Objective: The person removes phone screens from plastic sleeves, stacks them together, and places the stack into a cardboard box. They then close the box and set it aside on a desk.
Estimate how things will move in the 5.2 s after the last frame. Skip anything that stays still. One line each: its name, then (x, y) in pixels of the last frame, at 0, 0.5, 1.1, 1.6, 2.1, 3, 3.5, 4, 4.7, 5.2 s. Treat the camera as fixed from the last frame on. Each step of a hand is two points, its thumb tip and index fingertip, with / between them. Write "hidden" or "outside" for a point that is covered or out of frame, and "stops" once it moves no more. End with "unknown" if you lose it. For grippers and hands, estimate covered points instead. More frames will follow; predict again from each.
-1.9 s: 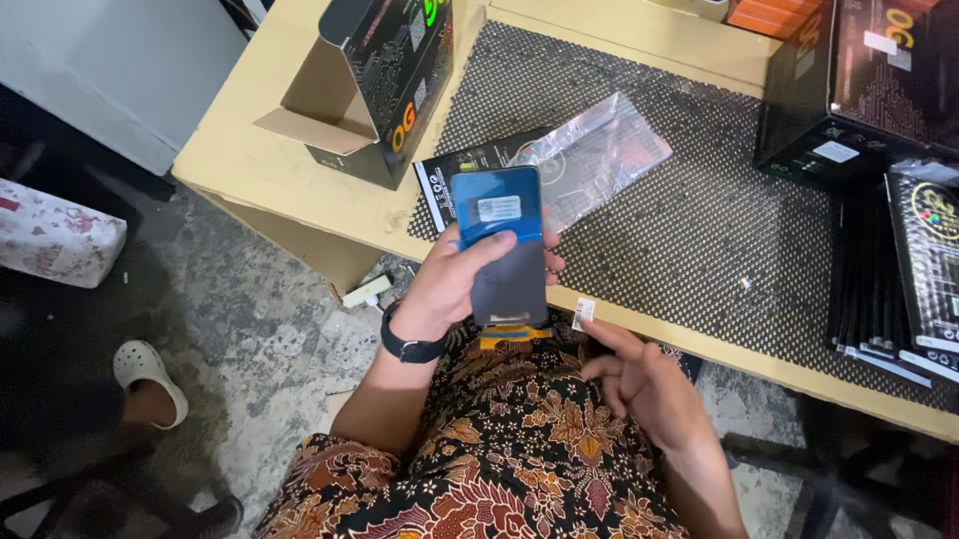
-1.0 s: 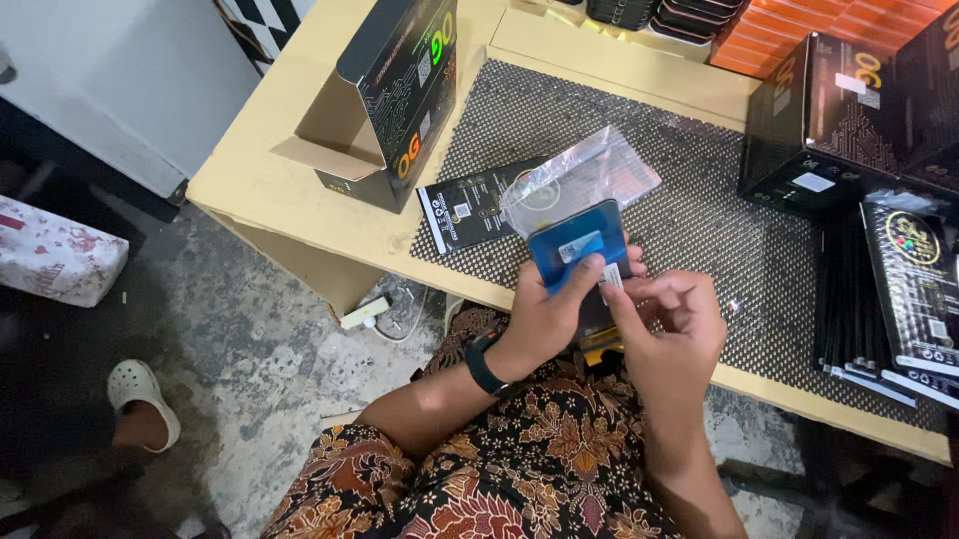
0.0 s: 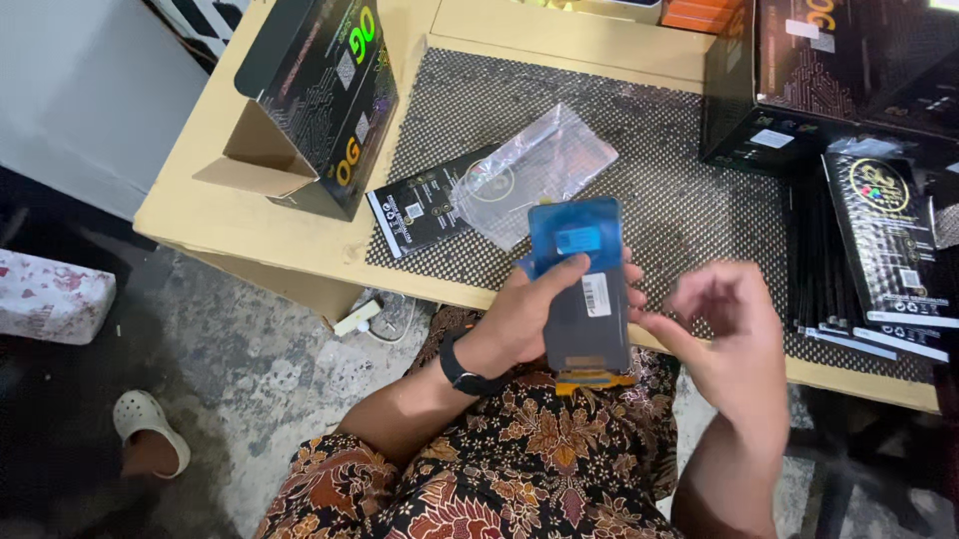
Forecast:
phone screen with blue back and black printed front: (581, 287) (597, 287) (739, 296) (810, 273) (848, 271) (727, 257) (624, 290) (650, 311) (588, 408) (678, 355)
small white barcode sticker: (596, 295) (618, 292) hidden hidden hidden hidden hidden hidden hidden hidden
clear plastic sleeve: (535, 172) (535, 172) (535, 172) (553, 173) (585, 292) (622, 304) (640, 283) (665, 301) (598, 406) (689, 352)
left hand: (584, 267)/(625, 263) (600, 288)/(647, 247) (725, 429)/(744, 265) (529, 153)/(573, 121) (588, 286)/(681, 219) (658, 275)/(691, 273) (693, 249)/(731, 214) (544, 306)/(568, 290) (502, 377)/(521, 374) (533, 256)/(540, 193)
right hand: (649, 327)/(687, 300) (637, 400)/(653, 393) (671, 368)/(711, 297) (751, 332)/(765, 308) (773, 328)/(790, 312) (734, 299)/(715, 299) (704, 297)/(741, 214) (759, 313)/(762, 302) (732, 422)/(662, 397) (755, 353)/(799, 302)

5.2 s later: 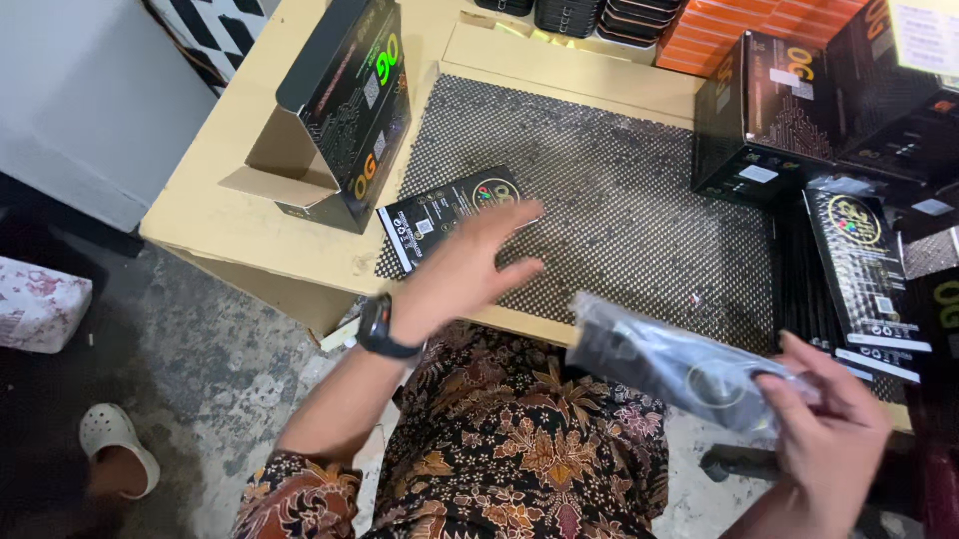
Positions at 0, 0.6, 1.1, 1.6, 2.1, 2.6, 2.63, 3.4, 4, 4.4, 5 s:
phone screen with blue back and black printed front: (677, 374) (766, 355) (784, 394) hidden hidden hidden hidden hidden hidden hidden hidden
clear plastic sleeve: (689, 371) (785, 355) (808, 390) outside hidden hidden hidden hidden hidden hidden hidden
black OG printed card pouch: (450, 214) (572, 236) (715, 328) (910, 410) (905, 264) (908, 276) (908, 275) hidden hidden hidden hidden
stack of packaged phone screens: (847, 277) (847, 277) (847, 277) (847, 277) (847, 277) (865, 285) (865, 284) (614, 217) (632, 212) (634, 212) (643, 217)
left hand: (543, 275)/(551, 216) (590, 294)/(653, 243) (721, 402)/(810, 323) (903, 518)/outside (901, 268)/(891, 164) (923, 300)/(843, 211) (923, 301)/(849, 212) (588, 282)/(562, 164) (611, 287)/(556, 181) (564, 270)/(547, 185) (265, 30)/(277, 47)
right hand: (751, 374)/(790, 326) (866, 348)/(936, 286) (808, 369)/(846, 357) outside (915, 299)/(949, 262) (919, 302)/(912, 297) (919, 305)/(909, 297) (604, 282)/(639, 233) (612, 288)/(634, 232) (594, 284)/(594, 241) (616, 284)/(623, 257)

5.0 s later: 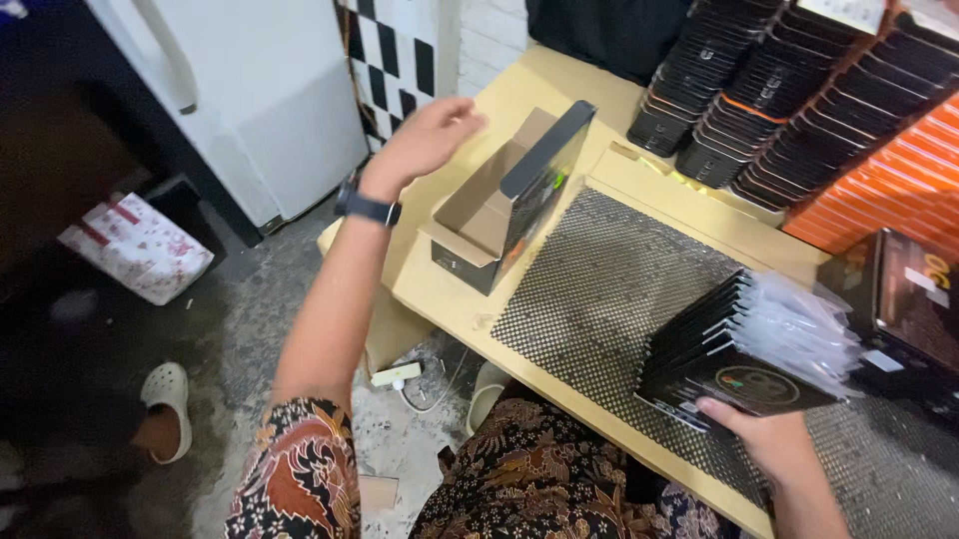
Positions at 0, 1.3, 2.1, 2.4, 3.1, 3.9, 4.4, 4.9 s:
stack of packaged phone screens: (742, 356) (886, 492) (870, 446) (858, 440) (598, 282) (600, 298) stops
black OG cardboard box: (506, 207) (850, 365) (832, 380) (829, 379) (629, 307) (614, 300) stops
left hand: (488, 121)/(485, 131) (884, 414)/(910, 375) (871, 432)/(891, 393) (861, 435)/(882, 393) (515, 272)/(537, 260) (622, 390)/(579, 280) (653, 408)/(605, 285) (650, 402)/(610, 280)
right hand: (702, 413)/(714, 389) (767, 497)/(803, 493) (756, 473)/(823, 410) (749, 463)/(799, 398) (564, 342)/(623, 260) (558, 359)/(617, 289) (577, 346)/(620, 293) (562, 351)/(622, 286)

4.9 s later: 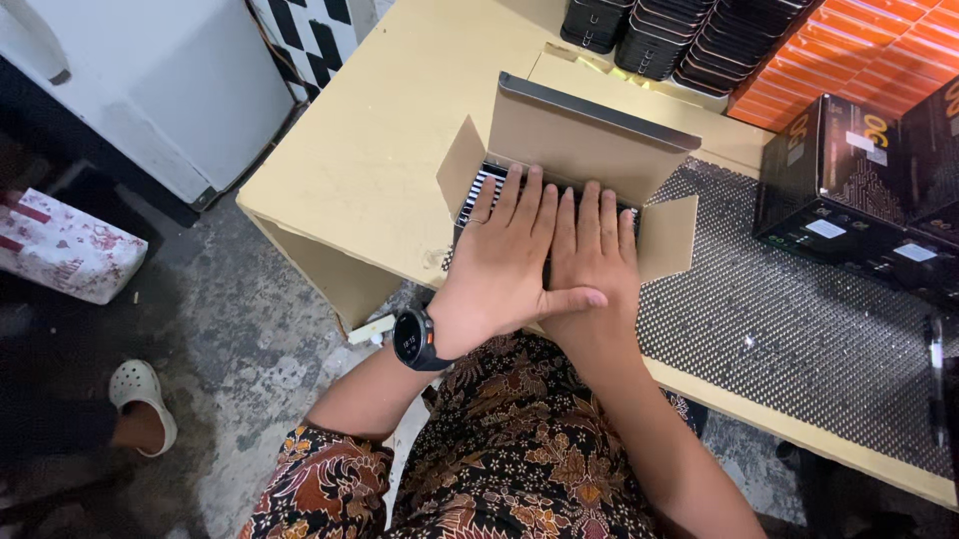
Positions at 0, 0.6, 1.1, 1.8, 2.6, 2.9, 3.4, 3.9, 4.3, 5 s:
black OG cardboard box: (560, 214) (562, 212) (561, 211) (558, 209) (555, 213) (556, 212) (557, 214) (552, 217) (558, 219) (545, 233)
left hand: (606, 311)/(553, 195) (610, 306)/(553, 200) (607, 304)/(553, 195) (561, 299)/(552, 212) (523, 305)/(517, 241) (519, 304)/(514, 239) (524, 304)/(519, 242) (495, 313)/(497, 270) (500, 273)/(486, 217) (491, 239)/(508, 210)
right hand: (518, 278)/(568, 201) (536, 265)/(566, 204) (532, 268)/(569, 201) (533, 284)/(562, 218) (528, 304)/(550, 254) (524, 303)/(550, 259) (533, 288)/(560, 232) (563, 303)/(595, 251) (626, 247)/(659, 196) (601, 281)/(597, 242)

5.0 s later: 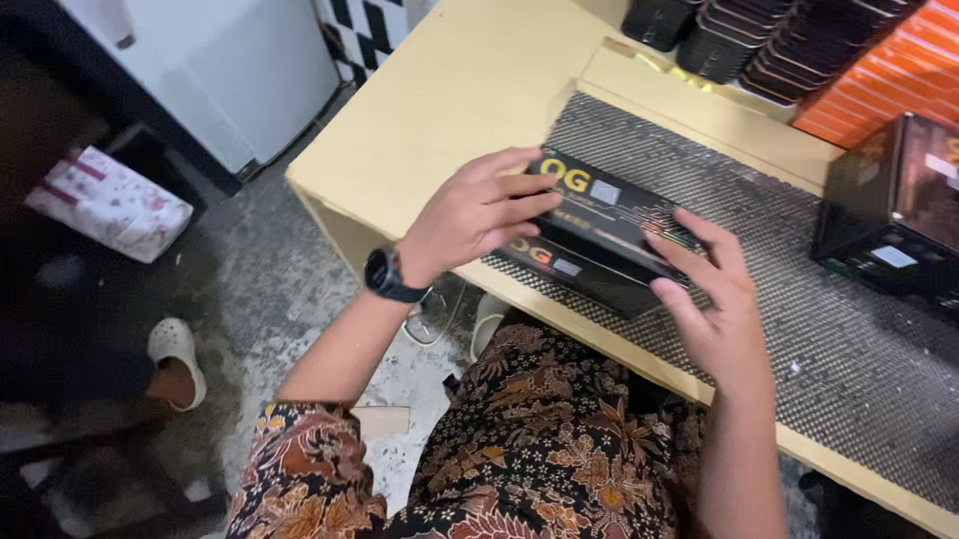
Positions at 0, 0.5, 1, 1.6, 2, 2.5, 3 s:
black OG cardboard box: (599, 232) (595, 234) (599, 234) outside outside outside outside
left hand: (542, 234)/(563, 205) (532, 252)/(550, 222) (546, 258)/(514, 169) (923, 156)/(908, 63) (951, 153)/(951, 93) (897, 240)/(949, 137) (897, 243)/(934, 147)
right hand: (652, 287)/(651, 246) (663, 294)/(650, 254) (635, 329)/(653, 246) (899, 247)/outside (896, 249)/outside (929, 251)/outside outside

